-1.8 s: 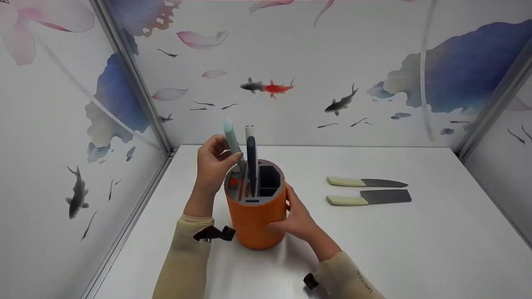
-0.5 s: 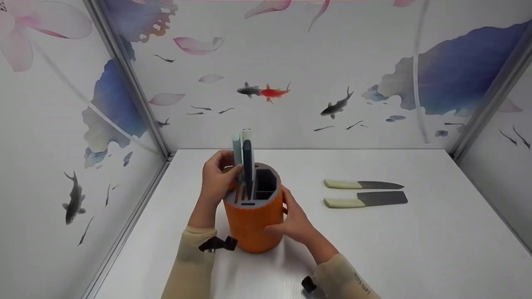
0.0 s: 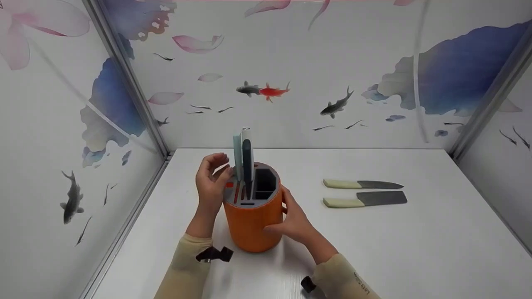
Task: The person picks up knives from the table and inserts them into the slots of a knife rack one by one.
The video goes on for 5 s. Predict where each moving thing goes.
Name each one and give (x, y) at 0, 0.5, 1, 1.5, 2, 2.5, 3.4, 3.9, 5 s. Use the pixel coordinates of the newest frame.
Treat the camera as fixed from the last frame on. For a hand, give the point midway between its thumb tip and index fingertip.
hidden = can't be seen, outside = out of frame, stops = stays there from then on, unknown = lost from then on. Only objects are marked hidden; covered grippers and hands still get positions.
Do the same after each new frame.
cream-handled cleaver: (366, 199) (366, 199) (366, 199) (366, 199) (366, 199) (366, 198) (362, 202) (327, 194) (331, 204)
left hand: (233, 163) (234, 188) (245, 197) (246, 198) (245, 198) (245, 197) (245, 198) (245, 198) (235, 192)
right hand: (271, 204) (271, 204) (272, 204) (291, 198) (331, 198) (340, 203) (334, 204) (324, 194) (341, 184)

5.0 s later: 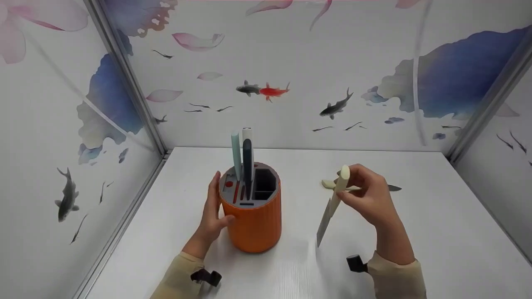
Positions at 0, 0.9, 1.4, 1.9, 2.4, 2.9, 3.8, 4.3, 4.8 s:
cream-handled cleaver: (332, 206) (321, 212) (319, 214) (314, 216) (311, 217) (307, 217) (255, 205) (226, 185) (215, 162)
left hand: (234, 192) (280, 204) (319, 209) (321, 210) (322, 210) (319, 209) (256, 190) (220, 171) (210, 144)
right hand: (340, 186) (329, 195) (326, 196) (322, 199) (318, 200) (316, 198) (278, 199) (272, 203) (271, 204)

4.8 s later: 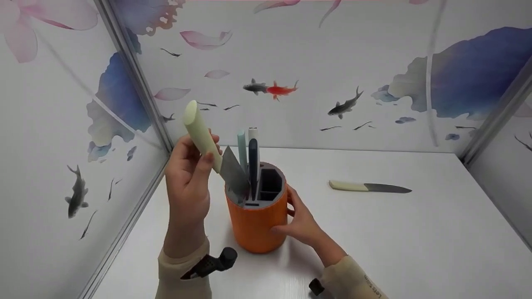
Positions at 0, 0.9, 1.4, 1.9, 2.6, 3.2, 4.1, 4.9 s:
cream-handled cleaver: (221, 163) (224, 157) (236, 163) (242, 172) stops
left hand: (217, 144) (224, 140) (244, 148) (250, 164) (247, 169) (235, 174) (247, 191) (247, 191)
right hand: (278, 204) (278, 205) (277, 204) (277, 205) (278, 204) (278, 204) (278, 205) (339, 190)

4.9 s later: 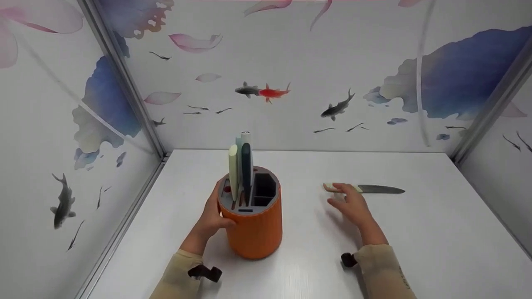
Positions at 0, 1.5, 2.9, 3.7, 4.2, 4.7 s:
cream-handled pointed knife: (364, 189) (330, 200) (324, 230) (311, 232) (307, 231) (306, 230)
left hand: (241, 197) (241, 196) (211, 185) (314, 221) stops
right hand: (333, 192) (324, 202) (333, 208) (317, 213) (311, 213) (309, 214)

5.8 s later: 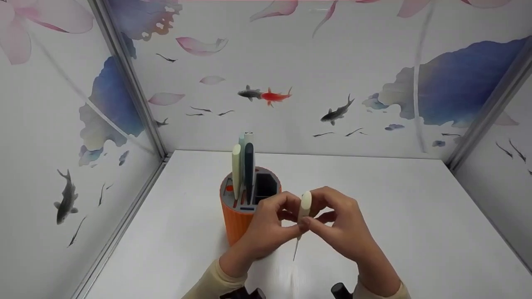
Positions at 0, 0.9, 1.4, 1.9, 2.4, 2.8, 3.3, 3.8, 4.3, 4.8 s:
cream-handled pointed knife: (301, 227) (279, 220) (253, 219) (229, 207) (210, 196) (211, 192) (218, 185) (223, 188) (239, 180) (241, 180)
left hand: (312, 217) (285, 207) (252, 201) (215, 195) (193, 189) (197, 185) (207, 181) (219, 180) (245, 175) (245, 174)
right hand: (305, 209) (309, 191) (282, 202) (273, 207) stops

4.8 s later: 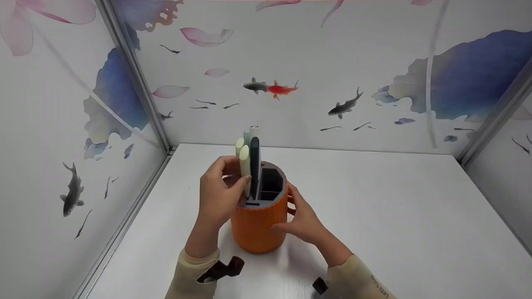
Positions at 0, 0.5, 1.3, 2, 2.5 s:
light blue-handled knife: (247, 138) (247, 138) (247, 138) (247, 138) (222, 134)
cream-handled cleaver: (239, 147) (239, 147) (239, 147) (239, 147) (218, 167)
cream-handled pointed knife: (246, 174) (245, 171) (246, 171) (246, 171) (226, 168)
orange knife rack: (258, 210) (258, 210) (257, 210) (257, 210) (239, 207)
left hand: (251, 169) (248, 169) (325, 216) (256, 221) (229, 211)
right hand: (278, 202) (278, 202) (321, 204) (292, 209) (265, 204)

